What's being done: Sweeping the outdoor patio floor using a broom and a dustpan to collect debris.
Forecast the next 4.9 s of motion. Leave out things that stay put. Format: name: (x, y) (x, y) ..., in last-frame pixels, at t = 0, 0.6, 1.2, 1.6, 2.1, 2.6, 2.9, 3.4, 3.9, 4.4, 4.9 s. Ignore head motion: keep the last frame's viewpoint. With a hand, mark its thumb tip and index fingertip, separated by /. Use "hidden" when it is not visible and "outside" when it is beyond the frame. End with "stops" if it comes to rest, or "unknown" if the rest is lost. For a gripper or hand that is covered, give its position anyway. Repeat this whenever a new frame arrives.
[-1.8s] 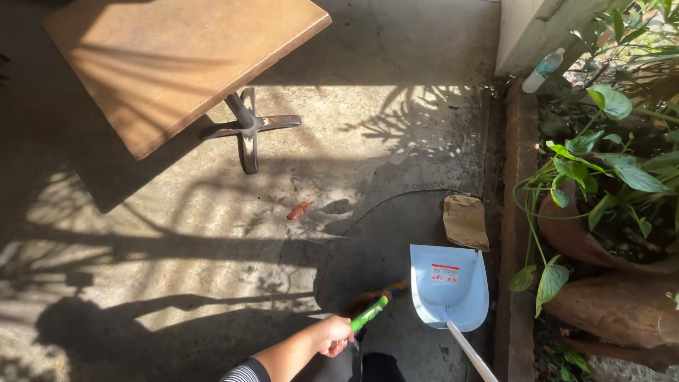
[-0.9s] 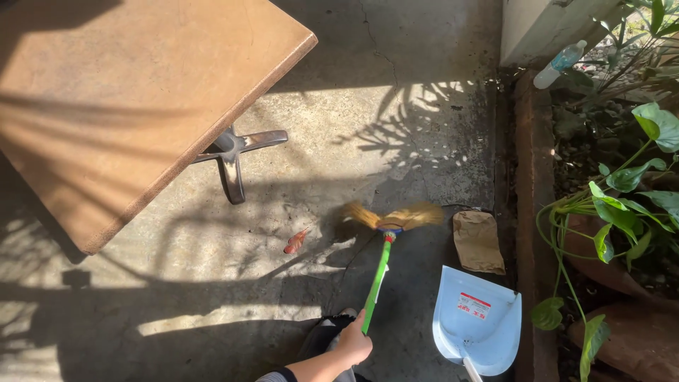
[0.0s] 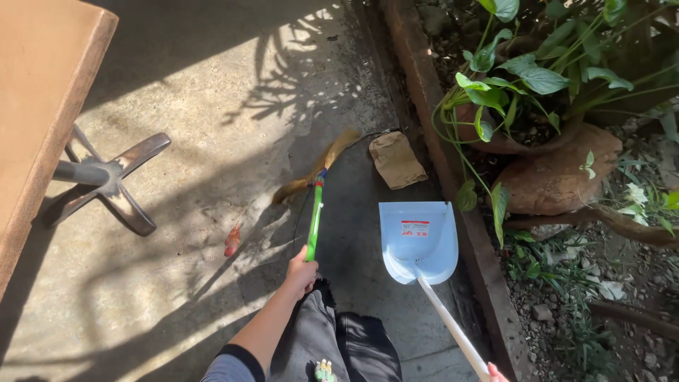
green-handled straw broom: (320, 183) (421, 251) (382, 124) (403, 173) (382, 129) (315, 116) (315, 169) outside outside (235, 251) (262, 333)
light blue long-handled dustpan: hidden (414, 162) (434, 101) (411, 49) outside (367, 29) (347, 80) (309, 205) (281, 221) (262, 224) (288, 179)
crumpled brown paper bag: (397, 160) (397, 160) (373, 96) (357, 63) stops
reddish dry leaf: (232, 240) (232, 240) (232, 240) (232, 240) (232, 240) (232, 240) (232, 240) (232, 240) (232, 240) (250, 161) (269, 122)
left hand: (316, 267)/(309, 243) (392, 297)/(392, 294) (393, 189)/(379, 173) (379, 204)/(385, 211) (373, 197)/(361, 183) (350, 192)/(335, 183) (374, 249)/(375, 253) outside (316, 351)/(307, 363) (314, 291)/(295, 290) (316, 298)/(319, 298)

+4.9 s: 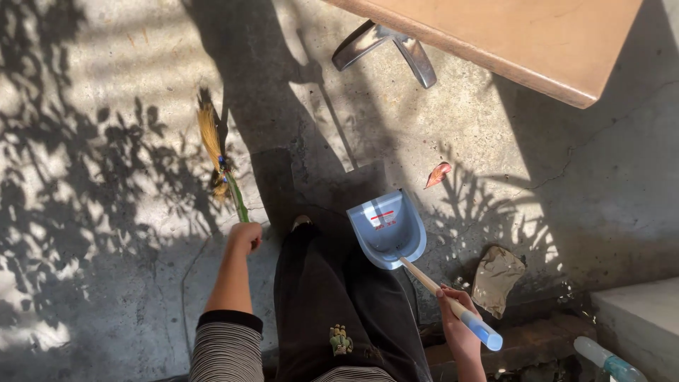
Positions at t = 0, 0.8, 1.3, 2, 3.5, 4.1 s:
green-handled straw broom: (228, 176) (328, 148) (226, 100) (278, 62) (489, 129) (375, 143)
light blue long-handled dustpan: (387, 230) (424, 232) (394, 182) (426, 153) (499, 212) (516, 212)
left hand: (258, 232)/(258, 234) (280, 262)/(275, 259) (263, 153)/(264, 161) (247, 162)/(241, 156) (460, 184)/(457, 179) (369, 202)/(366, 200)
right hand: (440, 290)/(441, 293) (472, 272)/(470, 273) (443, 248)/(442, 248) (456, 231)/(456, 230) (516, 294)/(515, 294) (534, 282)/(532, 283)

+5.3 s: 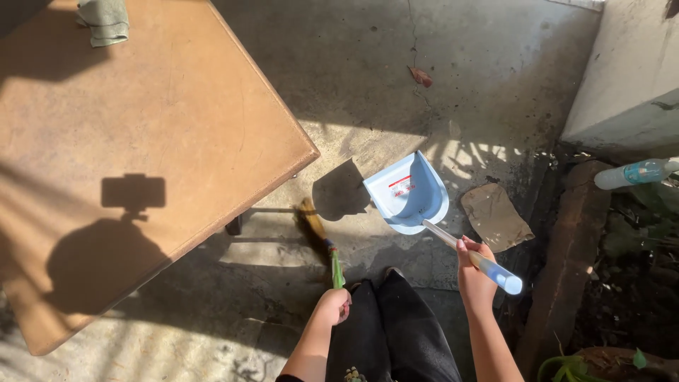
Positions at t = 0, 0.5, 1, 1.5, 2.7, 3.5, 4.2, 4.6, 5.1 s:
green-handled straw broom: (333, 253) (394, 218) (382, 270) (442, 253) (438, 239) outside (319, 274) (288, 285) outside
light blue long-handled dustpan: (406, 194) (448, 197) (479, 228) (532, 246) (537, 205) (434, 286) (370, 275) (334, 283) (224, 370)
left hand: (351, 299)/(345, 297) (358, 291)/(355, 307) (369, 300)/(367, 307) (427, 346)/(419, 313) (416, 297)/(410, 284) outside (366, 275)/(365, 275) (336, 350)/(347, 349) outside
right hand: (460, 242)/(461, 244) (517, 286)/(512, 286) (565, 312)/(560, 315) (661, 343)/(656, 347) outside (505, 238)/(511, 234) (442, 265)/(446, 262) (385, 251)/(391, 249) (254, 317)/(259, 312)

